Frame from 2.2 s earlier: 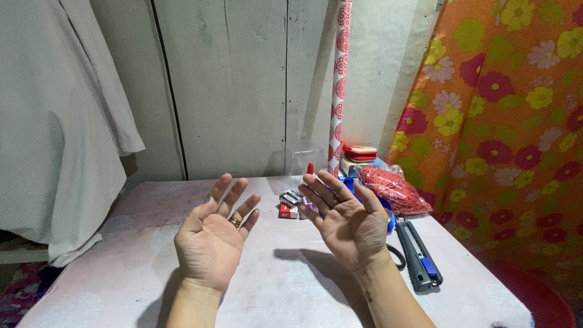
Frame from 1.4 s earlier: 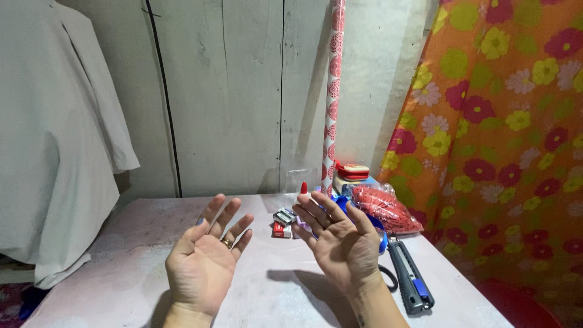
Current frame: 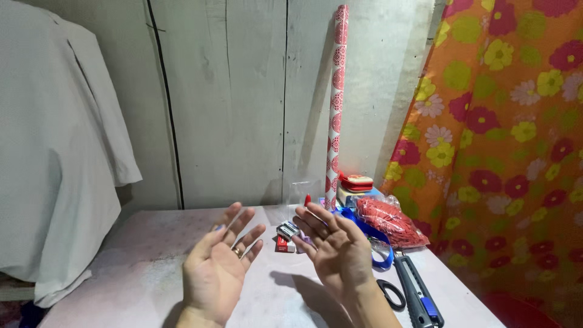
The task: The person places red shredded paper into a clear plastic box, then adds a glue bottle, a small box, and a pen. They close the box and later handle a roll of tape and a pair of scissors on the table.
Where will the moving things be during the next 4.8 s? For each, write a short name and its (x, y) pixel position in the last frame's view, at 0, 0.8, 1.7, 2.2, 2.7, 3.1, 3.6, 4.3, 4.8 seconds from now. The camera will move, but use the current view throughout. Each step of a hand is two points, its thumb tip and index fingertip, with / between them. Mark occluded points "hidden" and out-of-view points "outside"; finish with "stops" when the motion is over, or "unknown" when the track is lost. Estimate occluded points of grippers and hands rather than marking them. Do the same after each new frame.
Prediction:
clear plastic box: (302, 199) (303, 198) (278, 233) (269, 253) (266, 256) (265, 253) (262, 247) (261, 251) (263, 239)
left hand: (219, 230)/(238, 206) (226, 218)/(241, 195) (285, 270)/(251, 201) (283, 272)/(238, 216) (287, 270)/(239, 209) (284, 272)/(241, 208) (269, 251)/(243, 208) (259, 272)/(244, 210) (267, 277)/(245, 202)
right hand: (339, 214)/(310, 204) (284, 183)/(305, 175) (267, 239)/(298, 200) (288, 238)/(287, 222) (287, 244)/(286, 220) (276, 239)/(274, 216) (261, 223)/(272, 207) (284, 247)/(268, 203) (289, 254)/(268, 203)

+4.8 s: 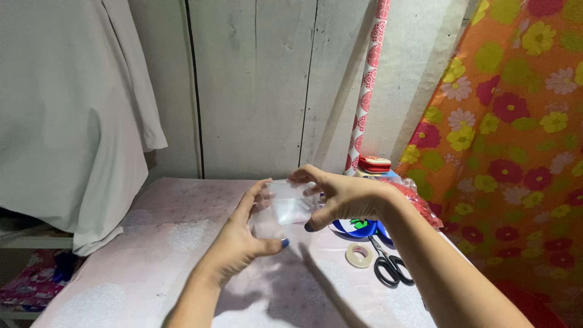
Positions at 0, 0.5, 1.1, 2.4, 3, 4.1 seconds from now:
clear plastic box: (283, 214) (279, 209) (279, 216) (270, 210) (269, 212) (270, 223)
left hand: (288, 250)/(267, 178) (294, 244)/(262, 173) (293, 247)/(270, 174) (290, 233)/(245, 189) (275, 207)/(235, 189) (247, 187)/(234, 173)
right hand: (310, 230)/(289, 180) (294, 241)/(271, 178) (280, 203)/(286, 183) (283, 173)/(296, 196) (292, 190)/(282, 180) (291, 184)/(277, 163)

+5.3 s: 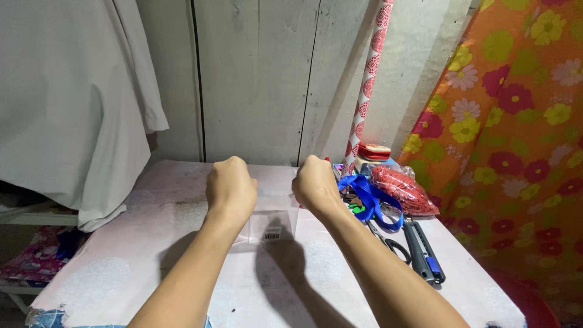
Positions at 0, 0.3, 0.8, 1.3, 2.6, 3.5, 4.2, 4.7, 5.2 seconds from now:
clear plastic box: (271, 210) (269, 207) (247, 196) (254, 189) hidden (257, 168) stops
plastic bag of red shredded paper: (403, 190) (403, 190) (392, 182) (418, 163) (283, 197) (285, 208) (286, 214) (275, 192) (264, 187)
left hand: (249, 181)/(243, 184) (247, 179)/(245, 180) (234, 172)/(225, 178) (254, 163)/(234, 159) (292, 197)/(247, 156) (258, 179)/(271, 187) (274, 186)/(279, 197) (245, 178)/(252, 182) (222, 174)/(231, 181)
right hand: (302, 179)/(303, 181) (302, 179)/(303, 179) (395, 177)/(405, 174) (423, 172)/(441, 165) (332, 182)/(306, 178) (317, 187)/(320, 170) (289, 216)/(280, 197) (301, 205)/(293, 197) (307, 197)/(304, 193)

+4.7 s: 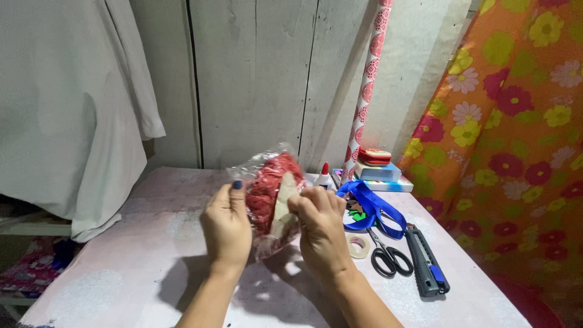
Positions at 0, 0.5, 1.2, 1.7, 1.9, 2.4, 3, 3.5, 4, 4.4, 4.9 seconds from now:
plastic bag of red shredded paper: (271, 200) (259, 196) (285, 197) (268, 205) (263, 198) (251, 218) (240, 227) (240, 227) (237, 225) stops
left hand: (240, 185)/(248, 189) (217, 182)/(226, 188) (246, 191)/(243, 170) (249, 194)/(247, 178) (232, 186)/(233, 173) (212, 209)/(195, 199) (321, 219)/(307, 201) (311, 210)/(296, 193) (283, 201)/(280, 175) (308, 228)/(298, 217) (318, 228)/(306, 186)
right hand: (298, 212)/(290, 204) (304, 204)/(301, 200) (311, 194)/(311, 186) (333, 190)/(327, 189) (364, 190)/(365, 191) (342, 200)/(341, 196) (333, 206)/(340, 193) (325, 208)/(341, 196) (332, 208)/(339, 191) (344, 200)/(332, 200) (324, 207)/(338, 190)

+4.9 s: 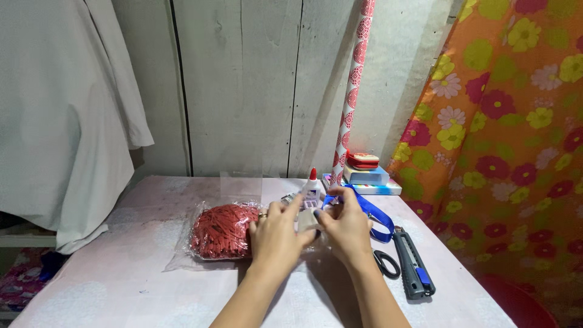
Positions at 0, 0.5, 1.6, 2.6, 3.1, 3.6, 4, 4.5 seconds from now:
plastic bag of red shredded paper: (229, 232) (228, 231) (244, 237) (245, 241) (244, 244) (243, 247) (242, 246) (248, 238)
left hand: (312, 235)/(299, 192) (290, 211)/(275, 185) (228, 260)/(234, 196) (264, 267)/(255, 210) (276, 263)/(264, 214) (287, 271)/(278, 202) (281, 282)/(272, 207) (293, 251)/(270, 188)
right hand: (317, 213)/(331, 196) (324, 214)/(334, 198) (286, 236)/(279, 222) (299, 225)/(296, 223) (299, 233)/(296, 228) (304, 238)/(298, 228) (301, 233)/(293, 225) (307, 225)/(296, 205)

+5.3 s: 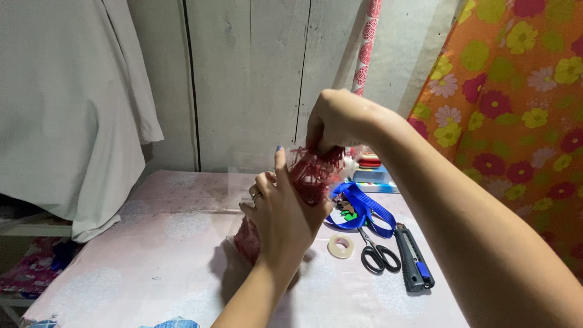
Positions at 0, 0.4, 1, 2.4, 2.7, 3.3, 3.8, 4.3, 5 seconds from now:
clear plastic box: (241, 188) (241, 188) (241, 188) (265, 200) (288, 222) (299, 226) stops
plastic bag of red shredded paper: (282, 208) (280, 208) (260, 223) (154, 241) stops
bunch of red shredded paper: hidden hidden (324, 155) (345, 101) (340, 87) (302, 168) (306, 175) (306, 171) (300, 181)
left hand: (330, 202)/(277, 147) (284, 197)/(275, 150) (296, 219)/(272, 162) (261, 182)/(268, 177) (285, 205)/(290, 195) (277, 190)/(271, 151) (278, 163)/(268, 138) (297, 176)/(285, 140) (285, 162)/(283, 153)
right hand: (322, 152)/(308, 145) (327, 163)/(308, 150) (344, 141)/(330, 134) (375, 82)/(361, 71) (373, 65)/(359, 57) (312, 153)/(304, 146) (313, 163)/(312, 155) (310, 161)/(302, 156) (319, 168)/(314, 163)

